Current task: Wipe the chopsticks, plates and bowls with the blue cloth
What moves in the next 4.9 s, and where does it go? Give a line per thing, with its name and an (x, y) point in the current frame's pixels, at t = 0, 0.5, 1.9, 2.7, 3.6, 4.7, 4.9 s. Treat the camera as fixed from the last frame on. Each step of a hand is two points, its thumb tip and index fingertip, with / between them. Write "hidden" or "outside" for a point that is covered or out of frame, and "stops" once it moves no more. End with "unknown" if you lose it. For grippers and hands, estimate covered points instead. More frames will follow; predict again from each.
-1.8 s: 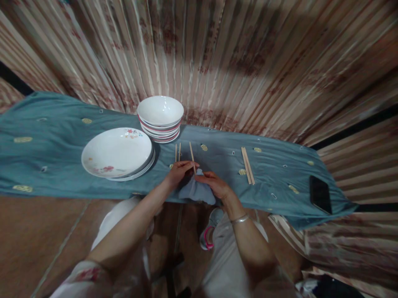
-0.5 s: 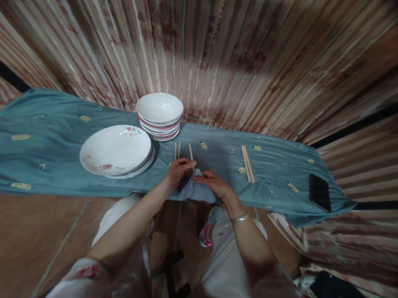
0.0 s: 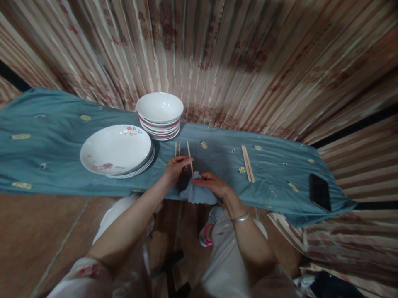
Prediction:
blue cloth: (198, 192) (199, 195) hidden (219, 194) (254, 183) (230, 179) (224, 177)
single wooden chopstick: (190, 160) (190, 160) (198, 165) (210, 158) (240, 159) (243, 163) (243, 163)
left hand: (195, 159)/(192, 161) (193, 157)/(194, 158) (203, 164)/(199, 166) (217, 165)/(212, 164) (242, 165)/(242, 166) (182, 169)/(177, 166) (180, 170)/(176, 167)

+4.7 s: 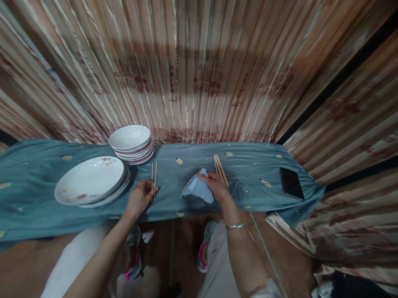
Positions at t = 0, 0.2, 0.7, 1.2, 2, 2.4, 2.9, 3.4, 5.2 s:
blue cloth: (197, 187) (192, 187) (183, 187) (176, 183) (175, 183) (175, 185) (169, 182) hidden (179, 181)
pair of wooden chopsticks: (154, 180) (154, 179) (163, 178) (155, 174) (171, 175) (166, 171) (171, 173) (181, 171) (171, 187)
left hand: (158, 188)/(154, 186) (158, 189)/(154, 187) (157, 191)/(158, 191) (161, 180)/(162, 180) (171, 186)/(171, 188) (166, 180)/(168, 184) (172, 187)/(171, 195) (175, 186)/(177, 187) (162, 200)/(166, 203)
right hand: (198, 175)/(199, 181) (191, 175)/(194, 181) (180, 176)/(185, 182) (178, 172)/(181, 180) (176, 172)/(176, 182) (175, 173)/(174, 182) (170, 173)/(171, 177) unknown

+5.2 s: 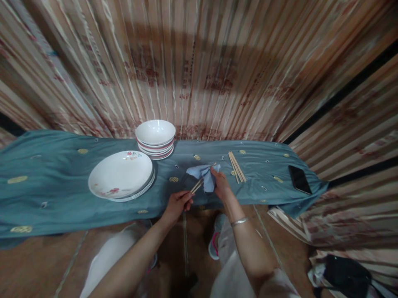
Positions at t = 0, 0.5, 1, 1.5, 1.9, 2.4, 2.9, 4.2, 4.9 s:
blue cloth: (205, 175) (203, 180) (180, 187) (183, 183) (195, 174) (194, 177) (193, 176) (179, 183) (194, 173)
pair of wooden chopsticks: (201, 181) (203, 183) (187, 180) (188, 177) (190, 185) (190, 184) (189, 183) (187, 174) (191, 179)
left hand: (195, 193)/(196, 196) (198, 197)/(200, 202) (186, 194)/(186, 197) (181, 194)/(183, 201) (182, 199)/(185, 206) (183, 196)/(184, 200) (180, 194)/(183, 200) (181, 188)/(183, 195) (183, 190)/(184, 197)
right hand: (210, 167)/(209, 170) (208, 171)/(206, 176) (184, 180)/(185, 188) (187, 174)/(187, 178) (199, 167)/(199, 169) (198, 169)/(199, 171) (196, 168)/(196, 171) (183, 175)/(183, 183) (199, 166)/(199, 169)

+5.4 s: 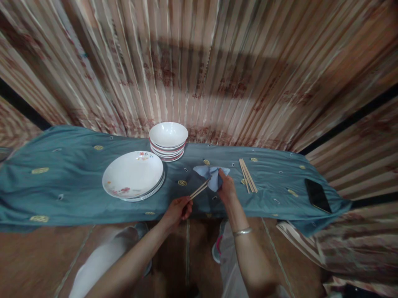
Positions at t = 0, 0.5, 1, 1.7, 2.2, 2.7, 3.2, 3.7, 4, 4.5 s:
blue cloth: (211, 175) (200, 182) (187, 189) (187, 190) (197, 183) (203, 180) (195, 185) (189, 190) (198, 184) (207, 178)
pair of wooden chopsticks: (202, 187) (202, 181) (196, 180) (197, 178) (203, 179) (203, 182) (202, 179) (200, 177) (204, 180) (203, 184)
left hand: (192, 196)/(192, 204) (192, 194)/(192, 203) (190, 193)/(190, 205) (190, 193)/(190, 201) (191, 194)/(192, 200) (192, 195)/(191, 196) (192, 194)/(191, 198) (191, 194)/(190, 200) (192, 195)/(192, 200) (190, 195)/(190, 203)

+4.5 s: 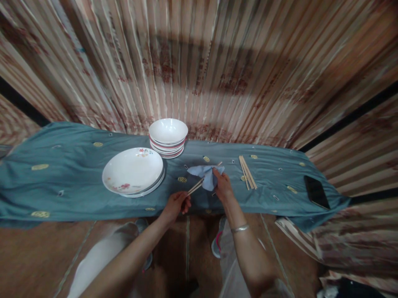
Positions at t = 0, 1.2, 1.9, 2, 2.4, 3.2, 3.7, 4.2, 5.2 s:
blue cloth: (207, 175) (192, 185) (195, 184) (199, 181) (210, 176) (194, 185) (206, 178) (209, 177) (201, 190)
left hand: (190, 191)/(189, 199) (192, 192)/(191, 197) (192, 192)/(191, 198) (191, 192)/(191, 199) (192, 194)/(191, 200) (194, 192)/(193, 198) (192, 191)/(191, 200) (192, 191)/(191, 201) (186, 184)/(184, 188)
right hand: (212, 167)/(212, 171) (197, 177)/(195, 183) (200, 175)/(199, 180) (203, 173)/(202, 178) (216, 169)/(215, 171) (198, 177)/(197, 183) (211, 170)/(210, 174) (214, 169)/(213, 173) (203, 179)/(203, 183)

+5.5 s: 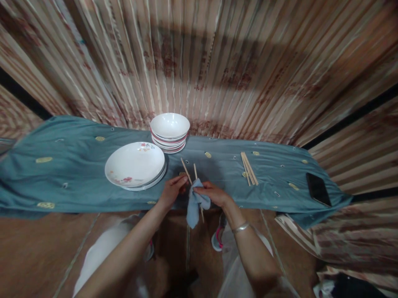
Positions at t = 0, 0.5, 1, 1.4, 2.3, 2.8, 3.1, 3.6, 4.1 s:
blue cloth: (197, 202) (198, 203) (200, 208) (202, 202) (221, 182) (215, 177) (209, 174) (203, 176) (213, 173)
pair of wooden chopsticks: (195, 186) (193, 188) (193, 187) (183, 174) (199, 180) (203, 177) (205, 173) (204, 168) (206, 179)
left hand: (189, 177)/(190, 177) (193, 182)/(194, 186) (194, 183)/(196, 183) (184, 171)/(184, 172) (189, 183)/(191, 181) (200, 185)/(200, 188) (201, 183)/(203, 186) (199, 181)/(203, 187) (203, 188)/(205, 194)
right hand: (194, 190)/(194, 194) (193, 188)/(191, 194) (191, 191)/(192, 201) (197, 188)/(198, 195) (221, 171)/(220, 174) (223, 164)/(215, 170) (215, 165)/(203, 168) (204, 171)/(202, 175) (217, 165)/(216, 168)

